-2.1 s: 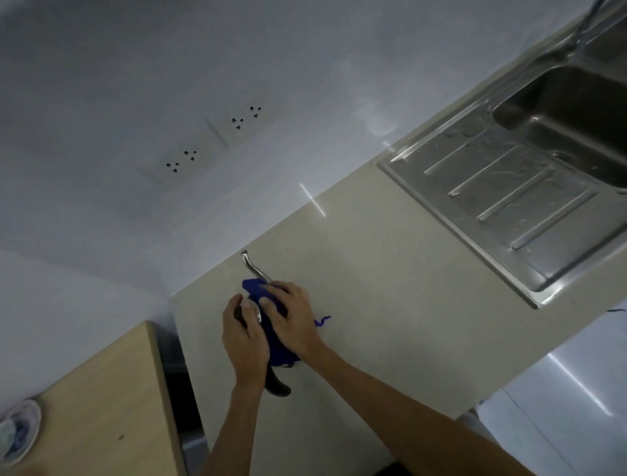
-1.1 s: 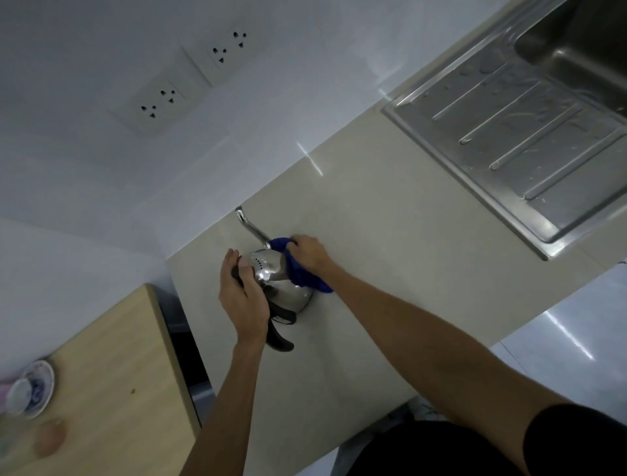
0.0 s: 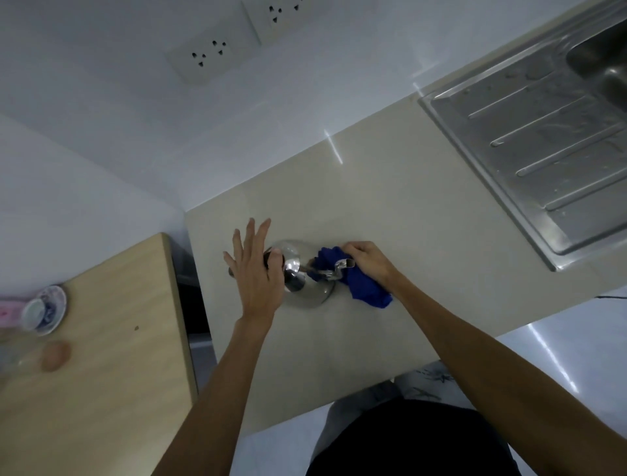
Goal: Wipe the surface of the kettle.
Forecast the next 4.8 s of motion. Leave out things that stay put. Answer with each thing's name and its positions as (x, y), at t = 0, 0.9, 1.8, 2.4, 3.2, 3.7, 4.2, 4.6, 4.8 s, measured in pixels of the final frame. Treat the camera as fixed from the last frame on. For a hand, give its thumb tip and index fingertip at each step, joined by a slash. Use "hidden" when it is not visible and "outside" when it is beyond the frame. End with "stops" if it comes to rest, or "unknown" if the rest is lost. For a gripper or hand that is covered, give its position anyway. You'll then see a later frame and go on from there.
stainless steel gooseneck kettle: (300, 273) (299, 255) (293, 254) (294, 258) (289, 256) (300, 258) (300, 258) (295, 258) (295, 254)
blue cloth: (357, 279) (321, 250) (312, 258) (316, 252) (299, 253) (320, 247) (319, 245) (326, 279) (327, 268)
left hand: (271, 248)/(267, 220) (265, 231)/(247, 216) (266, 233)/(253, 214) (266, 233)/(256, 212) (266, 233)/(258, 211) (265, 232)/(266, 212) (267, 231)/(268, 212) stops
right hand: (344, 249)/(342, 264) (316, 222)/(307, 233) (307, 234)/(300, 220) (308, 226)/(297, 222) (294, 228)/(283, 219) (302, 221)/(296, 232) (297, 220)/(293, 231) (328, 270)/(333, 251) (332, 249)/(322, 243)

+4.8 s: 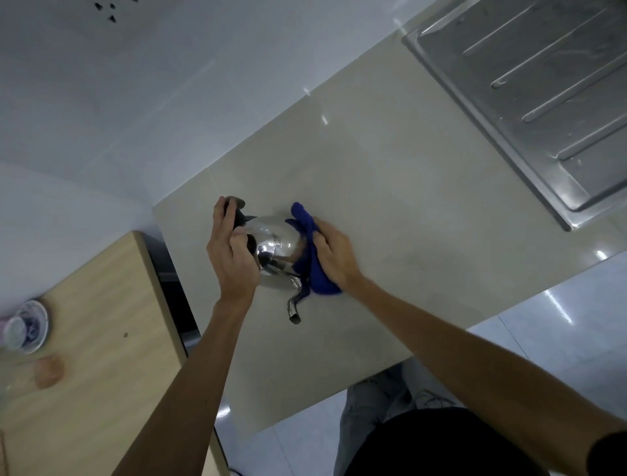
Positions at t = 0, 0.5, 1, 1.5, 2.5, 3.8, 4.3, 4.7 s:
stainless steel gooseneck kettle: (274, 246) (276, 249) (271, 256) (283, 251) (304, 250) (306, 253) (306, 260) (299, 261)
blue cloth: (313, 255) (308, 246) (316, 255) (330, 245) (333, 227) (347, 247) (501, 223) (520, 227)
left hand: (237, 230)/(239, 203) (233, 231)/(238, 206) (252, 253)/(245, 212) (264, 245)/(243, 232) (283, 226)/(256, 203) (267, 223)/(265, 196) (269, 226)/(261, 199) (294, 261)/(253, 235)
right hand: (317, 234)/(305, 227) (307, 222)/(298, 218) (310, 223)/(299, 215) (326, 221)/(320, 212) (330, 202)/(318, 196) (350, 233)/(352, 212) (490, 228)/(482, 194) (394, 204)/(398, 184)

